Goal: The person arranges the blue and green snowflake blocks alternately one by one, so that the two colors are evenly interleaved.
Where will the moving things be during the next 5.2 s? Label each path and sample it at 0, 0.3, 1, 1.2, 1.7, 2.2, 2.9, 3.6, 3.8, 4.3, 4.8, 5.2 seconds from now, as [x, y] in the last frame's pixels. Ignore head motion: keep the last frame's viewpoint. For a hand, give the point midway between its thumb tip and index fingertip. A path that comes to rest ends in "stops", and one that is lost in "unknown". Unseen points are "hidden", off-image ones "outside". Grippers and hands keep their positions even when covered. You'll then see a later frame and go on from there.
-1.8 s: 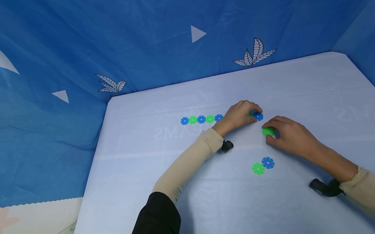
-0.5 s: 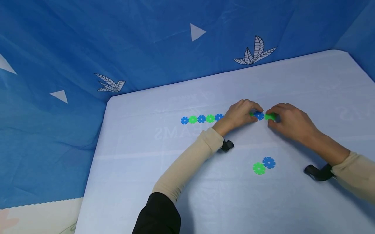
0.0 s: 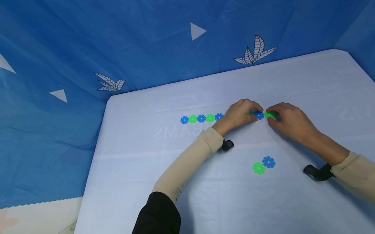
blue snowflake block: [268, 162] [268, 162] [268, 162] [268, 162] [268, 162] [268, 162] [268, 162] [269, 162] [269, 162] [271, 163] [274, 157] [278, 140]
right hand: [272, 116] [272, 116] [274, 118] [275, 125] [275, 126] [276, 124] [270, 146] [269, 165] [269, 165] [270, 166] [272, 160] [277, 143]

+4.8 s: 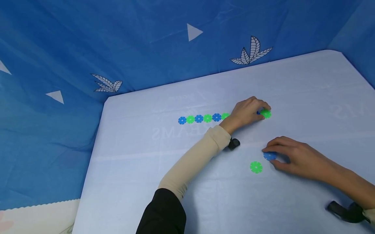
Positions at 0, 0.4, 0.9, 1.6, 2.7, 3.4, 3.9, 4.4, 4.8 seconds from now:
blue snowflake block: [270, 156] [274, 139] [275, 126] [278, 117] [276, 113] stops
left hand: [270, 113] [270, 114] [269, 114] [270, 114] [269, 114] [270, 113] [279, 113] stops
right hand: [269, 159] [273, 142] [275, 128] [280, 117] [279, 113] [262, 150] [254, 172] [257, 175] [259, 173]

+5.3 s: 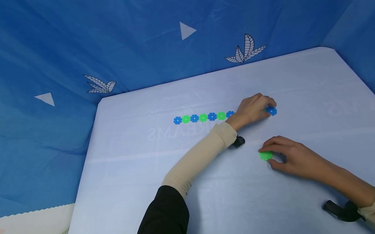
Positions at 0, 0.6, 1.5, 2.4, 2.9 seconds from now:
green snowflake block: [266, 155] [276, 139] [287, 117] [287, 109] [283, 109]
right hand: [266, 159] [276, 142] [289, 118] [289, 109] [285, 109]

